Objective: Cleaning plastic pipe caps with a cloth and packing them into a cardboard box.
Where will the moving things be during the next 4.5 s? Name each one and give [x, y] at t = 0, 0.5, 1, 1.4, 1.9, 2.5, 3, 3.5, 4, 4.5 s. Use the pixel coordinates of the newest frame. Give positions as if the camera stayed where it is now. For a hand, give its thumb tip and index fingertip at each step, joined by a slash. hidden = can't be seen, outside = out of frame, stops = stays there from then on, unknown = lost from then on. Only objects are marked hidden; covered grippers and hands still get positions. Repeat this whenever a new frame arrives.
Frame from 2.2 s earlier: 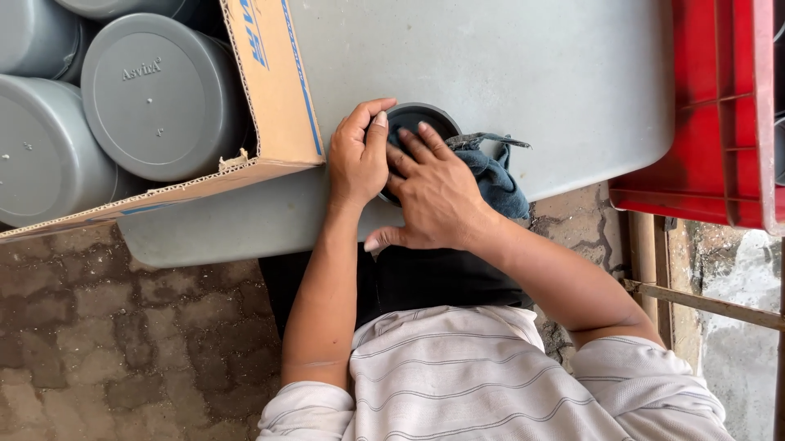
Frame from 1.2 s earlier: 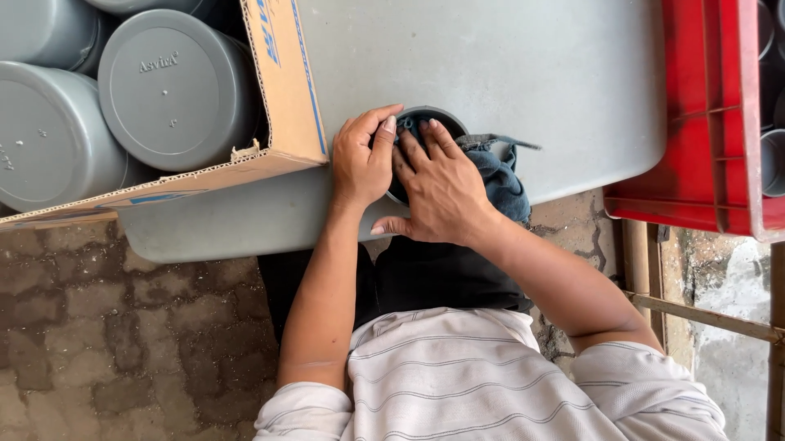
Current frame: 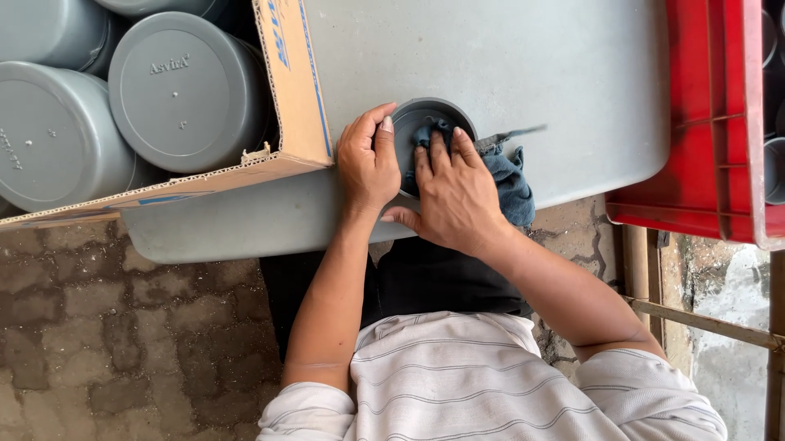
left hand: [384, 119]/[396, 105] [396, 126]/[411, 110] [392, 125]/[405, 110] [402, 121]/[402, 121] [395, 120]/[397, 118] [391, 120]/[402, 105] [395, 121]/[404, 111] [397, 126]/[405, 109] [390, 122]/[402, 108] [397, 125]/[405, 117]
right hand: [381, 220]/[421, 148] [381, 230]/[400, 154] [391, 218]/[418, 157] [385, 251]/[394, 182] [379, 235]/[409, 158] [390, 225]/[406, 140] [390, 223]/[416, 143] [382, 233]/[419, 149] [386, 221]/[418, 139] [378, 215]/[413, 139]

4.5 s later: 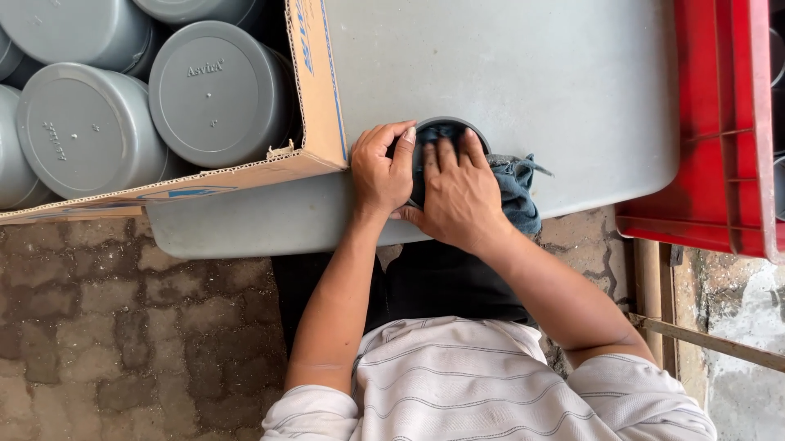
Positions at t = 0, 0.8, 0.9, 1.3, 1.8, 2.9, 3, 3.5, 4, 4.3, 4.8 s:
gray plastic pipe cap: [443, 164] [443, 165] [442, 165] [443, 163] [442, 159] [448, 160] [445, 161] [440, 162] [443, 152] [454, 152] [445, 157]
blue denim cloth: [502, 187] [501, 190] [501, 187] [504, 183] [508, 184] [514, 171] [515, 164] [513, 165] [511, 157] [520, 154] [522, 153]
left hand: [410, 131]/[417, 124] [411, 130]/[418, 122] [411, 128]/[419, 121] [410, 128]/[419, 119] [421, 133]/[412, 121] [442, 188]/[438, 126] [444, 218]/[434, 135] [445, 219]/[444, 135] [451, 196]/[445, 125] [445, 210]/[424, 119] [451, 207]/[425, 121]
right hand: [388, 217]/[425, 146] [384, 234]/[409, 160] [390, 227]/[421, 150] [389, 229]/[421, 149] [394, 255]/[408, 168] [413, 229]/[430, 155] [414, 232]/[429, 150] [427, 243]/[418, 179] [408, 242]/[409, 172] [410, 215]/[440, 137] [413, 236]/[415, 155]

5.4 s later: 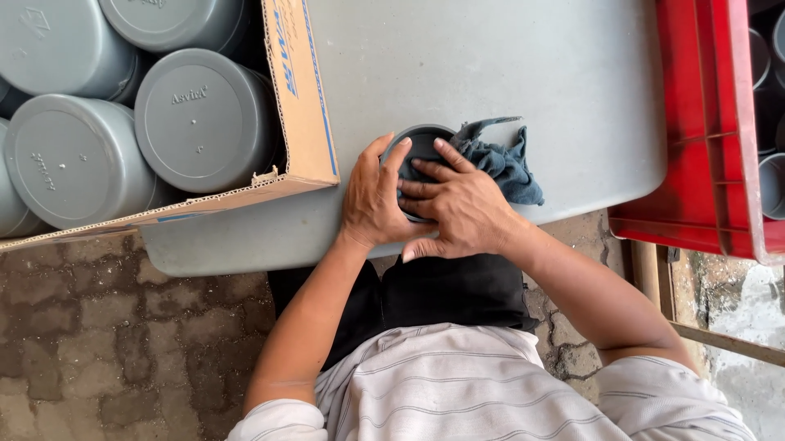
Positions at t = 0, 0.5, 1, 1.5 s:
gray plastic pipe cap: [426, 173] [428, 170] [412, 161] [437, 174]
blue denim cloth: [497, 168] [497, 175] [510, 150] [518, 154]
left hand: [445, 222]/[406, 142] [430, 208]/[402, 145] [441, 214]/[378, 145] [384, 170]/[410, 159]
right hand: [399, 263]/[395, 200] [392, 227]/[424, 191] [461, 178]/[471, 149] [454, 204]/[474, 134]

